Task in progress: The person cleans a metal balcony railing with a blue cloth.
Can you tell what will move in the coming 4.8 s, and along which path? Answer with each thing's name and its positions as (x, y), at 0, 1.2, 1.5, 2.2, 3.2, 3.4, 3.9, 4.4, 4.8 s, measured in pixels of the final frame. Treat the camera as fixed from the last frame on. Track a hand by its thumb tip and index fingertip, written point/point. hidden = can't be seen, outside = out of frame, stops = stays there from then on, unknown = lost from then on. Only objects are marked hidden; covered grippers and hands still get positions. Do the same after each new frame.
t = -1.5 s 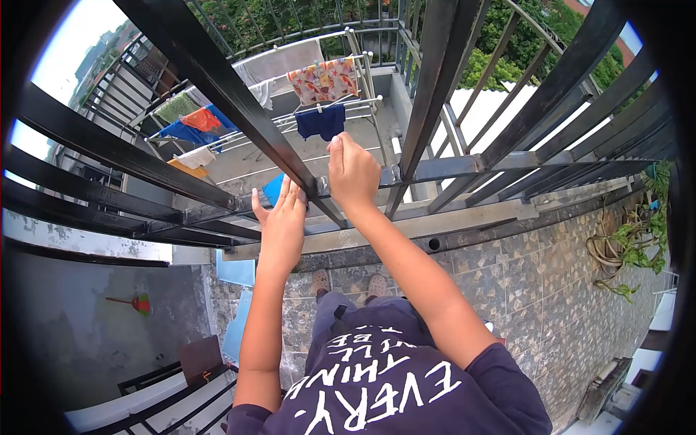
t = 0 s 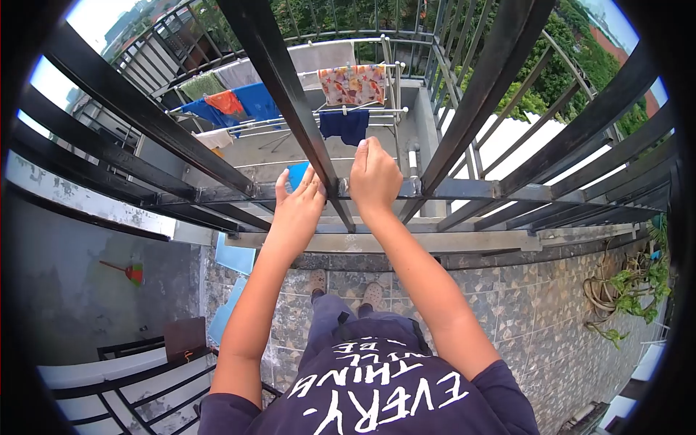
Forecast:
blue-backed sandpaper sheet: (298, 176) (306, 178) (305, 174) (308, 174) (310, 171) (302, 187) (289, 194) (275, 201) (263, 207)
left hand: (317, 205)/(321, 188) (321, 216)/(322, 180) (328, 225)/(321, 178) (328, 232)/(320, 178) (320, 219)/(319, 178) (303, 211)/(310, 190) (268, 266)/(277, 256) (254, 263)/(260, 257) (252, 215)/(262, 201)
right hand: (364, 142)/(365, 155) (350, 169)/(358, 170) (350, 168)/(357, 168) (342, 163)/(354, 167) (341, 169)/(352, 165) (359, 161)/(363, 158) (303, 216)/(318, 188) (281, 205)/(302, 179) (328, 245)/(323, 233)

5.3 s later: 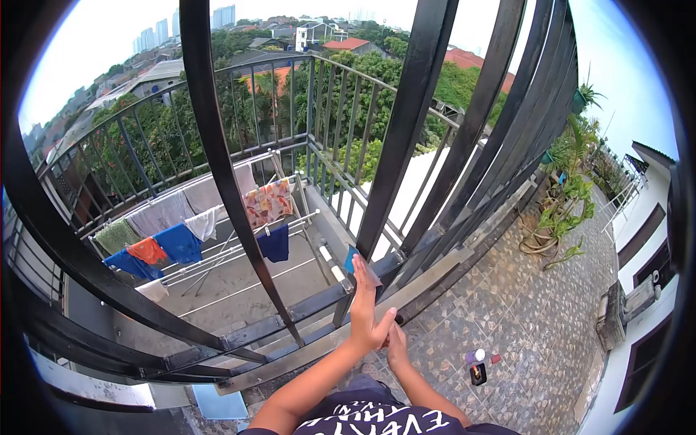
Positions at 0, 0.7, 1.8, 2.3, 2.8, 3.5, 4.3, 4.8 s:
blue-backed sandpaper sheet: (361, 268) (412, 349) (412, 349) (412, 349) (402, 351) (441, 315) (426, 359) (340, 401)
left hand: (394, 307)/(368, 261) (395, 341)/(400, 329) (403, 361)/(403, 355) (417, 355)/(414, 345) (417, 353)/(412, 347) (403, 355)/(406, 350) (403, 365)/(405, 353) (334, 407)/(328, 392)
right hand: (394, 320)/(377, 329) (413, 339)/(409, 338) (438, 371)/(439, 372) (417, 353)/(420, 355) (405, 353)/(410, 354) (446, 317)/(446, 317) (437, 349)/(437, 344) (342, 391)/(342, 385)

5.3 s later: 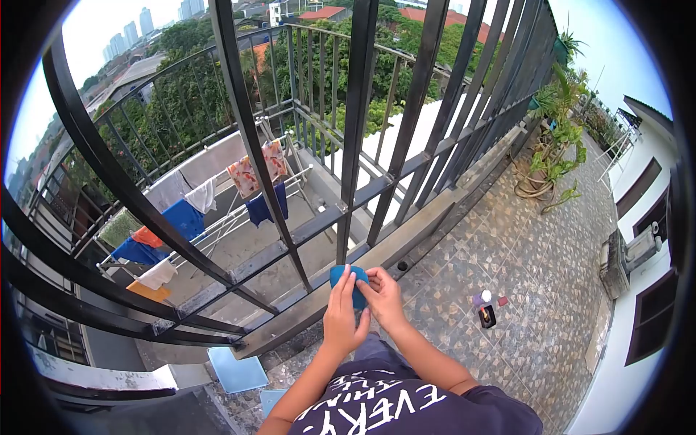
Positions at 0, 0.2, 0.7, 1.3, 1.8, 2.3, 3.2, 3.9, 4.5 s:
blue-backed sandpaper sheet: (349, 284) (349, 257) (356, 225) (349, 147) (356, 165) (348, 145) (356, 131) (349, 138) (354, 152)
left hand: (363, 312)/(354, 276) (365, 291)/(369, 244) (358, 237)/(353, 196) (366, 163)/(331, 116) (375, 183)/(339, 135) (367, 164)/(332, 114) (373, 137)/(334, 110) (372, 129)/(352, 130) (370, 139)/(348, 138)
right hand: (360, 281)/(363, 276) (365, 262)/(369, 256) (385, 205)/(378, 212) (374, 159)/(369, 162) (367, 178)/(367, 176) (361, 185)/(363, 182) stops

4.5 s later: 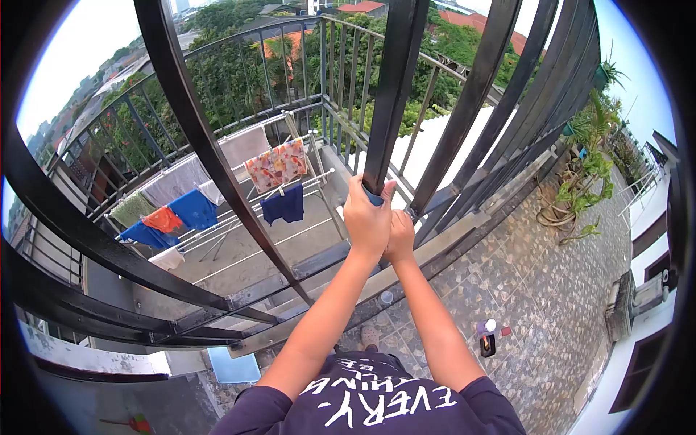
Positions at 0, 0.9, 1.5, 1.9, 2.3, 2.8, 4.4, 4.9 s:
blue-backed sandpaper sheet: (373, 197) (368, 205) (365, 210) (387, 83) (393, 54) (399, 18) hidden hidden
left hand: (394, 182)/(368, 178) outside (384, 193)/(373, 201) (407, 71)/(402, 79) unknown

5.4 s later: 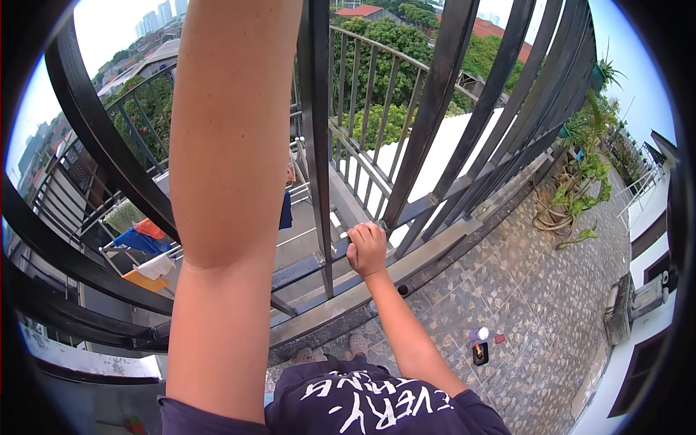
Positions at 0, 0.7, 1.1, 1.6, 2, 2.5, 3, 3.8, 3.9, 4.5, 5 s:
blue-backed sandpaper sheet: hidden (307, 159) (322, 208) (324, 220) (312, 200) (331, 162) (327, 231) (319, 230) (321, 234) (309, 290) (346, 289)

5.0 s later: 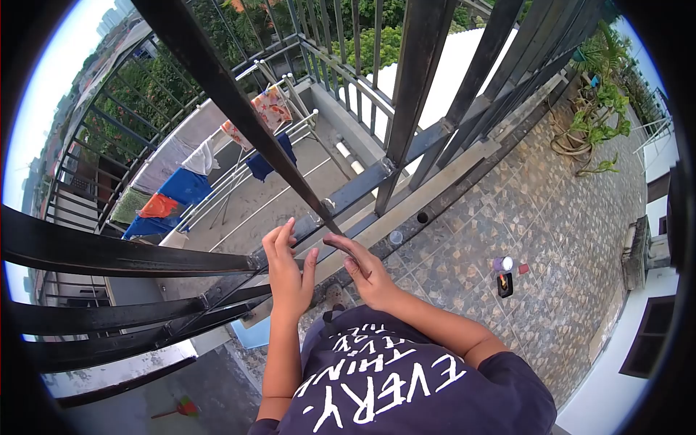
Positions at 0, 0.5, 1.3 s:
blue-backed sandpaper sheet: (350, 253) (365, 244) (319, 214)
left hand: (316, 250)/(294, 219) (307, 208)/(306, 194) (251, 249)/(272, 221)
right hand: (343, 262)/(335, 234) (352, 250)/(371, 214) (285, 228)/(343, 182)

